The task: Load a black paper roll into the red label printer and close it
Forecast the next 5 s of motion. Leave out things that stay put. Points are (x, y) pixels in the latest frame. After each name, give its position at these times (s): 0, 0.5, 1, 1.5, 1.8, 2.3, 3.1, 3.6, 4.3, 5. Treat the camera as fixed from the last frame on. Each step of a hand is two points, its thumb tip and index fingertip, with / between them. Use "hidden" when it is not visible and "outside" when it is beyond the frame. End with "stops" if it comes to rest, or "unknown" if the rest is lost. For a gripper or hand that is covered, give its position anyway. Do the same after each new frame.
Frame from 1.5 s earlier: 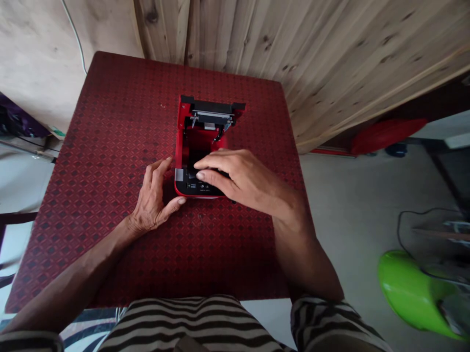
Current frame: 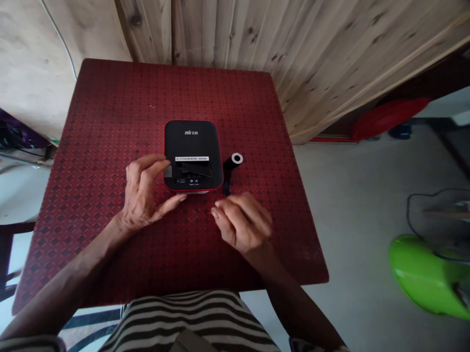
black paper roll with white core: hidden hidden hidden (190, 158) (186, 155) (190, 155) (246, 128) (236, 136) stops
black paper roll with white core: (233, 162) (233, 162) (233, 162) (233, 162) (233, 162) (233, 162) (233, 162) (233, 162) (257, 156) (187, 156)
left hand: (189, 198)/(176, 161) (179, 195)/(177, 171) (178, 192)/(175, 174) (179, 194)/(173, 172) (181, 196)/(163, 166) (182, 194)/(164, 161) stops
right hand: (214, 203)/(211, 199) (197, 217)/(200, 223) (197, 217)/(200, 226) (217, 194)/(211, 195) (192, 154)/(188, 150) (192, 156)/(187, 154) (244, 132)/(244, 125) (246, 147)/(251, 131) (252, 164)/(247, 152) (199, 153)/(189, 159)

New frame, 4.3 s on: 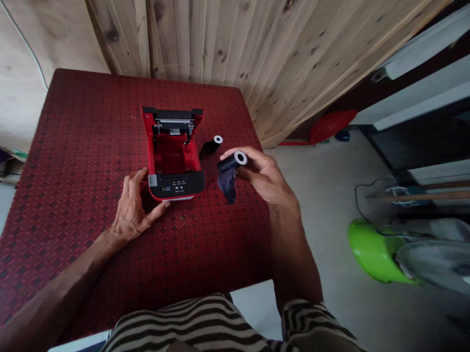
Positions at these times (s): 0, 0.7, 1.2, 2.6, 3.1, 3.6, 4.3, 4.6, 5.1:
black paper roll with white core: (232, 161) (170, 164) (170, 168) hidden hidden hidden hidden hidden (173, 164)
left hand: (168, 203)/(148, 167) (167, 204)/(145, 169) (167, 203)/(146, 168) (161, 182)/(170, 168) (172, 204)/(171, 167) (164, 202)/(157, 180) (162, 199)/(158, 182) (164, 197)/(155, 184) (166, 200)/(154, 178)
right hand: (229, 169)/(224, 158) (181, 161)/(172, 167) (178, 159)/(171, 165) (189, 184)/(182, 183) (201, 197)/(201, 185) (197, 200)/(197, 201) (198, 201)/(197, 201) (197, 201)/(196, 201) (207, 166)/(194, 164)

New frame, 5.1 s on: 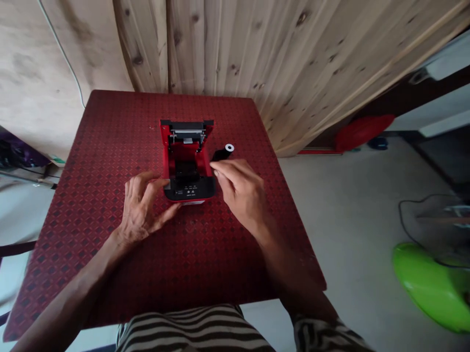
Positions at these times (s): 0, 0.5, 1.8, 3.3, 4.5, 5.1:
black paper roll with white core: (225, 153) (225, 153) (225, 153) (192, 167) (186, 173) hidden
black paper roll with white core: (187, 169) (183, 168) (233, 175) hidden (232, 174) (232, 174)
left hand: (178, 203)/(169, 182) (173, 205)/(162, 178) (172, 204)/(164, 175) (173, 205)/(165, 176) (164, 203)/(157, 171) (176, 173)/(185, 166)
right hand: (219, 172)/(206, 170) (185, 170)/(181, 168) (231, 179)/(231, 171) (199, 170)/(188, 167) (186, 191)/(184, 184) (200, 188)/(192, 187)

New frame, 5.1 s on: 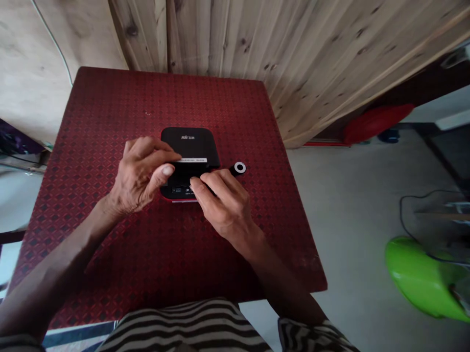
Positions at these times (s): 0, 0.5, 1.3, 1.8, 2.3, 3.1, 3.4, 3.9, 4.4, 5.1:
black paper roll with white core: hidden hidden hidden hidden (186, 163) (185, 164) (184, 163) (229, 138) (227, 143) (227, 143)
left hand: (171, 169)/(182, 159) (185, 207)/(183, 169) (172, 202)/(168, 180) (180, 203)/(168, 182) (181, 201)/(166, 177) (181, 203)/(157, 167) (181, 204)/(158, 168) stops
right hand: (199, 185)/(190, 184) (192, 187)/(191, 183) (192, 217)/(198, 227) (192, 216)/(197, 226) (210, 196)/(206, 198) (187, 164)/(182, 165) (187, 166)/(180, 159) (228, 142)/(230, 135) (247, 155)/(245, 146) (227, 177)/(217, 154)

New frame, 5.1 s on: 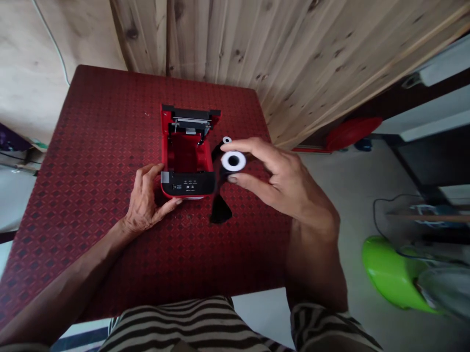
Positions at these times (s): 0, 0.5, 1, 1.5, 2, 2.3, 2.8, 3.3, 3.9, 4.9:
black paper roll with white core: (231, 163) (184, 159) (184, 163) (185, 166) stops
left hand: (181, 200)/(163, 164) (181, 201)/(164, 164) (181, 201)/(164, 164) (167, 200)/(154, 158) (174, 135)/(185, 122) (181, 191)/(185, 163) (188, 205)/(186, 165) (181, 198)/(173, 174) (175, 200)/(172, 175) (176, 198)/(168, 174)
right hand: (228, 174)/(219, 152) (188, 161)/(181, 160) (188, 159)/(181, 161) (192, 177)/(184, 176) (202, 182)/(193, 191) (203, 187)/(190, 187) (202, 192)/(200, 178) (206, 203)/(206, 200) (207, 202)/(206, 200) (227, 181)/(217, 176)

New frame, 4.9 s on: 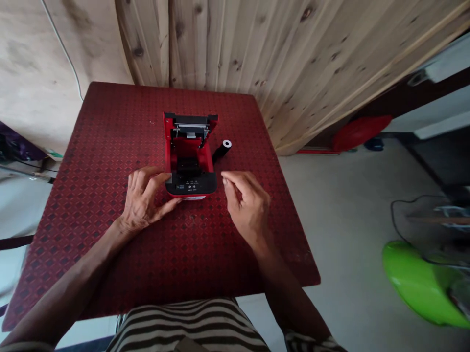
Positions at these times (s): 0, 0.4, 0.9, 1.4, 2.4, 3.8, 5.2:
black paper roll with white core: (223, 149) (223, 149) (223, 149) (223, 149) (223, 148) (183, 165) (188, 166)
black paper roll with white core: (188, 165) (187, 163) (186, 160) (232, 157) (238, 174) stops
left hand: (180, 198)/(171, 176) (179, 200)/(164, 171) (179, 199)/(168, 171) (178, 199)/(166, 168) (179, 199)/(167, 167) (180, 200)/(168, 169) (166, 140)/(152, 104)
right hand: (226, 181)/(216, 177) (187, 166)/(183, 168) (190, 164)/(183, 162) (229, 166)/(233, 153) (220, 155)/(219, 144) (190, 166)/(186, 168) (196, 176)/(187, 182)

